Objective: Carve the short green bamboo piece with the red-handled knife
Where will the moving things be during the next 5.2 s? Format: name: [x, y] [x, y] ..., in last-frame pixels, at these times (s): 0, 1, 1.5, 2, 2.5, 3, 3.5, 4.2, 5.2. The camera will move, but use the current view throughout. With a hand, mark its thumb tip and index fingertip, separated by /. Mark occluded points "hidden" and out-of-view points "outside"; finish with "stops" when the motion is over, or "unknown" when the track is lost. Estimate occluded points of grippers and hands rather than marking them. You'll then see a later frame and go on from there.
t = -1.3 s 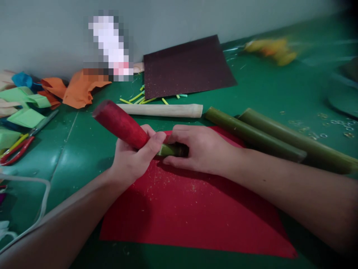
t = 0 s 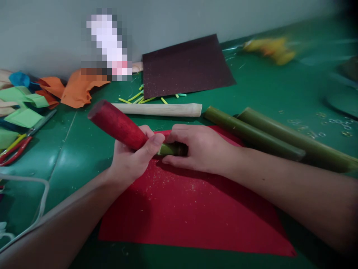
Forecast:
red-handled knife: [123, 129] [120, 133] [123, 128] [124, 130] [121, 131] [122, 129] [121, 130] [124, 129] [115, 128]
left hand: [164, 131]/[155, 151] [162, 132]/[158, 146] [158, 135]/[156, 151] [162, 139]/[157, 153] [162, 134]/[157, 146] [154, 137]/[158, 152] [159, 133]/[158, 147] [158, 137]/[158, 152] [153, 127]/[156, 144]

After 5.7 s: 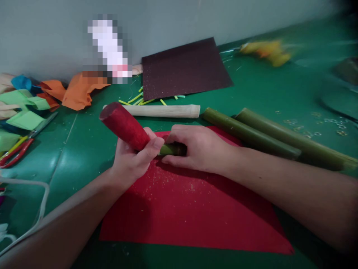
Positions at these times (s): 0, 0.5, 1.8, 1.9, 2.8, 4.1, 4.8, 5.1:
red-handled knife: [128, 129] [122, 128] [121, 131] [112, 129] [126, 130] stops
left hand: [163, 136]/[155, 152] [160, 133]/[155, 150] [162, 131]/[156, 144] [157, 126]/[153, 141] [164, 136]/[156, 152] [165, 134]/[157, 148] [167, 137]/[156, 153] [167, 138]/[157, 152]

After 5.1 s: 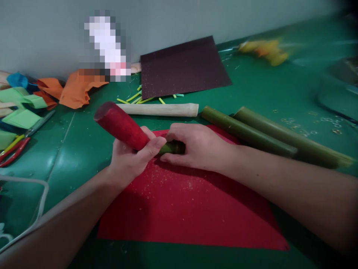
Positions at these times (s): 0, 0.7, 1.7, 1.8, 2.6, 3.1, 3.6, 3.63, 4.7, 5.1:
red-handled knife: [125, 128] [125, 128] [126, 128] [126, 128] [128, 128] [124, 127] [118, 128] [118, 127] [126, 127] [121, 130]
left hand: [165, 136]/[156, 150] [165, 135]/[155, 151] [167, 136]/[155, 152] [167, 137]/[155, 151] [168, 136]/[156, 150] [165, 133]/[153, 150] [160, 129]/[154, 144] [160, 129]/[153, 145] [165, 133]/[154, 150] [163, 131]/[156, 142]

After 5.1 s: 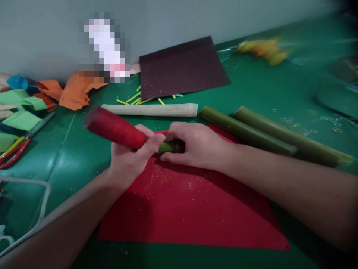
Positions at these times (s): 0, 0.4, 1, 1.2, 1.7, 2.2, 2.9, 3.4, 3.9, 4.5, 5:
red-handled knife: [120, 131] [122, 128] [119, 130] [120, 129] [120, 128] [119, 126] [125, 124] [121, 126] [118, 130] [128, 132] [125, 130]
left hand: [163, 132]/[155, 143] [163, 133]/[153, 149] [160, 129]/[155, 140] [162, 130]/[155, 143] [161, 130]/[153, 144] [163, 128]/[153, 147] [165, 134]/[154, 150] [165, 133]/[152, 151] [159, 134]/[154, 148] [166, 138]/[154, 153] [167, 138]/[154, 152]

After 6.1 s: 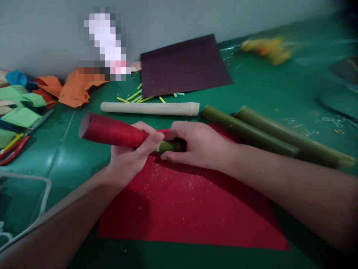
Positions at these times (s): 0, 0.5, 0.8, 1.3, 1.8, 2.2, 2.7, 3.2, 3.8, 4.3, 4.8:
red-handled knife: [117, 132] [124, 126] [125, 124] [118, 118] [131, 122] [119, 121] [131, 120] [116, 123] [132, 123] [120, 121] [131, 123]
left hand: [164, 130]/[156, 143] [166, 133]/[154, 149] [166, 134]/[156, 144] [160, 121]/[153, 142] [166, 133]/[156, 148] [164, 126]/[155, 138] [167, 132]/[155, 148] [161, 125]/[155, 136] [168, 134]/[155, 149] [164, 126]/[155, 141] [171, 134]/[155, 151]

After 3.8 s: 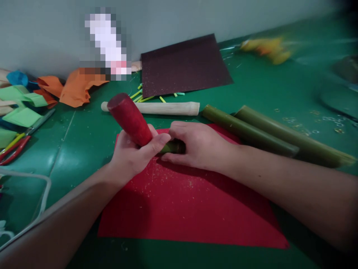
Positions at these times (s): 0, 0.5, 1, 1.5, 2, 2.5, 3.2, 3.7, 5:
red-handled knife: [132, 123] [121, 121] [131, 123] [119, 120] [131, 123] [121, 120] [130, 122] [123, 121] [127, 120]
left hand: [168, 134]/[155, 149] [164, 125]/[155, 140] [171, 133]/[156, 150] [163, 124]/[153, 140] [168, 134]/[155, 149] [162, 125]/[154, 144] [167, 133]/[156, 148] [165, 126]/[155, 145] [167, 129]/[154, 147]

